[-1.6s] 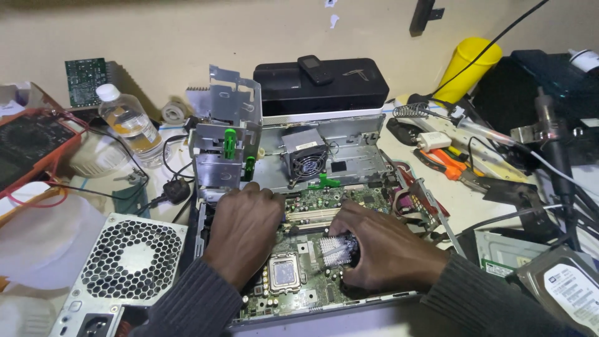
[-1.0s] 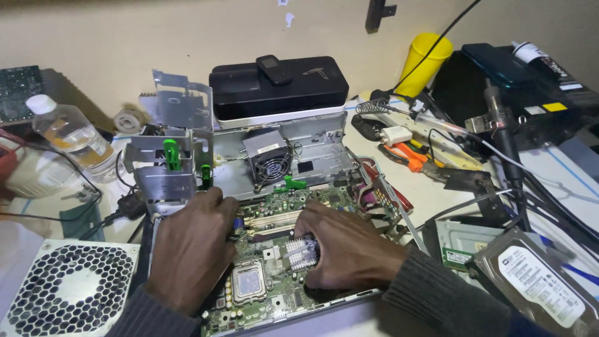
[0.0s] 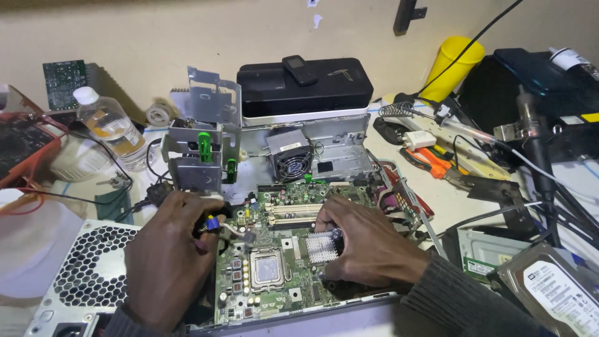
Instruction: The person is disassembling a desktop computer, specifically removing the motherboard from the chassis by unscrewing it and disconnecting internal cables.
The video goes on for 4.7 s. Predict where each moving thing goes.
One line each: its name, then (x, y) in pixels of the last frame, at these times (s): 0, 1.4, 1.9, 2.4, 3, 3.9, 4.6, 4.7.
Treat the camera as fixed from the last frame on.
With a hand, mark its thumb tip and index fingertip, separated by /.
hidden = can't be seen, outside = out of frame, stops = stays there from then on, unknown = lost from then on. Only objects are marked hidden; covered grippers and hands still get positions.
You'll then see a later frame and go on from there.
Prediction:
cable bundle with blue and yellow connectors: (214, 224) (230, 221) (230, 221) (230, 221) (216, 201) (218, 211) (221, 207) (223, 209)
left hand: (204, 234)/(220, 203) (255, 283)/(194, 223) (228, 260)/(186, 220) (231, 259)/(228, 246) (210, 237)/(210, 206) (207, 246)/(197, 211) (222, 253)/(234, 236) (221, 247)/(228, 232)
right hand: (330, 268)/(323, 234) (337, 268)/(320, 239) (340, 270)/(319, 238) (326, 272)/(319, 235) (316, 269)/(321, 232) (329, 259)/(320, 229) (326, 265)/(320, 232) (323, 265)/(321, 230)

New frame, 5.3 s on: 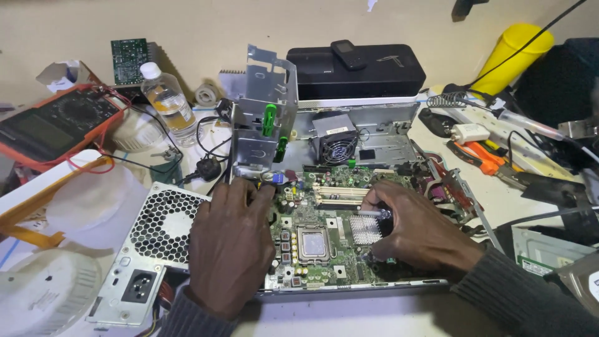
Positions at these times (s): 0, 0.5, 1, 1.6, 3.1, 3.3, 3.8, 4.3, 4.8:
cable bundle with blue and yellow connectors: (275, 179) (269, 175) (291, 179) (285, 177) (288, 180) (271, 186) (281, 187) stops
left hand: (258, 224)/(266, 188) (260, 211)/(265, 182) (269, 199)/(275, 200) (267, 192)/(268, 196) (265, 197)/(269, 199) (259, 217)/(279, 197) (267, 240)/(262, 246) (270, 237)/(268, 247) (258, 219)/(288, 205)

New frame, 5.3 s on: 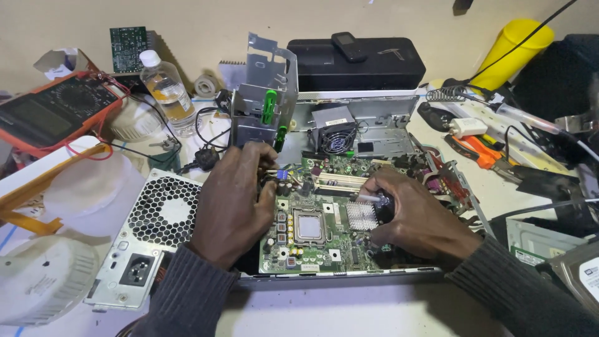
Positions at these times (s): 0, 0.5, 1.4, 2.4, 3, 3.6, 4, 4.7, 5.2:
green motherboard: (346, 210) (351, 200) (350, 143) (334, 134) (325, 133) (331, 137) (369, 93) (400, 124) (392, 129)
clear-handled tester screwdriver: (373, 198) (388, 187) (425, 188) (414, 174) (404, 169) (431, 167) (455, 172) (528, 162) (523, 158)
cable bundle with blue and yellow connectors: (281, 175) (248, 165) hidden hidden hidden hidden hidden hidden (256, 176)
left hand: (268, 186)/(272, 161) (244, 177)/(245, 157) (308, 192)/(304, 226) (277, 126)/(282, 128) (271, 150)/(272, 175) (265, 152)/(270, 147) (283, 66)/(293, 63) (337, 105)/(329, 71) (335, 107)/(319, 80)
right hand: (372, 236)/(364, 205) (376, 230)/(370, 192) (378, 204)/(383, 154) (389, 161)/(406, 130) (387, 171)/(398, 132) (401, 163)/(417, 143) (427, 151)/(448, 128) (464, 151)/(483, 142) (457, 155)/(475, 145)

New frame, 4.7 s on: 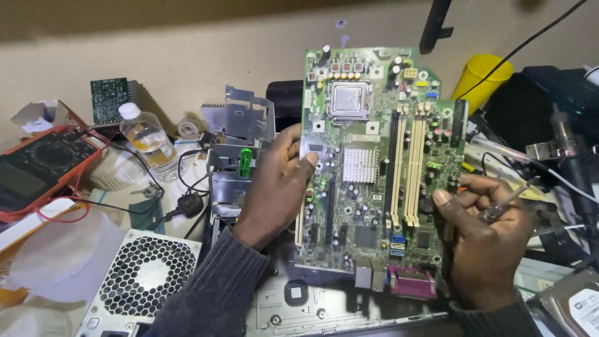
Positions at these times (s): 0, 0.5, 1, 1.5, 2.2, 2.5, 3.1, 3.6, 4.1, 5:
green motherboard: (376, 170) (369, 174) (370, 175) (367, 176) (365, 180) (361, 181) (374, 177) (360, 172) (356, 173) (358, 177)
clear-handled tester screwdriver: (502, 204) (497, 199) (491, 201) (488, 200) (493, 212) (491, 211) (501, 204) (455, 197) (432, 194) (446, 201)
left hand: (313, 156)/(304, 122) (311, 159)/(296, 129) (322, 168)/(296, 129) (328, 167)/(294, 132) (328, 163)/(296, 145) (325, 163)/(296, 149) (334, 169)/(298, 125) (303, 157)/(284, 125) (300, 160)/(283, 127) (317, 163)/(285, 137)
right hand: (441, 194)/(458, 184) (435, 196)/(451, 187) (431, 194)/(449, 183) (431, 196)/(448, 184) (431, 198)/(452, 191) (430, 200)/(449, 192) (438, 199)/(454, 187) (407, 222)/(434, 167) (371, 228)/(435, 162) (392, 212)/(429, 164)

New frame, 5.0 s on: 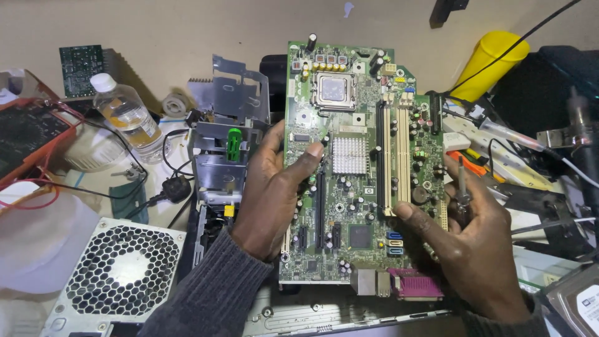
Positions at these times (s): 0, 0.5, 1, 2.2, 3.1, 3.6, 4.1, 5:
green motherboard: (363, 165) (374, 172) (378, 173) (389, 176) (392, 163) (390, 162) (390, 165) (392, 174)
clear-handled tester screwdriver: (462, 195) (521, 204) (532, 209) (482, 265) (398, 327) hidden hidden (530, 288)
left hand: (318, 149)/(281, 118) (329, 157)/(288, 128) (332, 156)/(289, 125) (349, 167)/(313, 119) (342, 157)/(323, 127) (341, 155)/(322, 126) (341, 156)/(323, 133) (326, 155)/(296, 143)
right hand: (401, 206)/(443, 152) (468, 196)/(463, 165) (473, 199)/(472, 166) (496, 277)/(526, 238) (575, 324)/(576, 330) unknown

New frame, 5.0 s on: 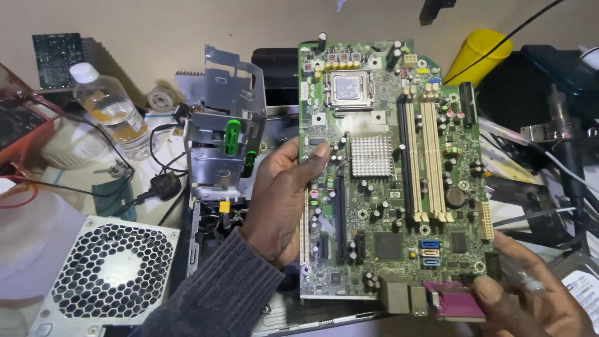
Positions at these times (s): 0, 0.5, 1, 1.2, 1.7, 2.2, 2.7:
green motherboard: (389, 168) (389, 171) (391, 174) (395, 174) (383, 175) (387, 158) (394, 155)
clear-handled tester screwdriver: (520, 276) (515, 282) (517, 285) (524, 286) (509, 279) (516, 268) (523, 263)
left hand: (326, 149)/(292, 138) (328, 155)/(301, 134) (326, 155)/(307, 129) (326, 154)/(300, 131) (321, 153)/(326, 129) (309, 144)/(310, 126) (324, 169)/(303, 160)
right hand: (473, 284)/(494, 240) (467, 284)/(480, 233) (485, 295)/(488, 245) (467, 290)/(466, 240) (439, 295)/(464, 243) (451, 273)/(489, 236) (517, 278)/(497, 226)

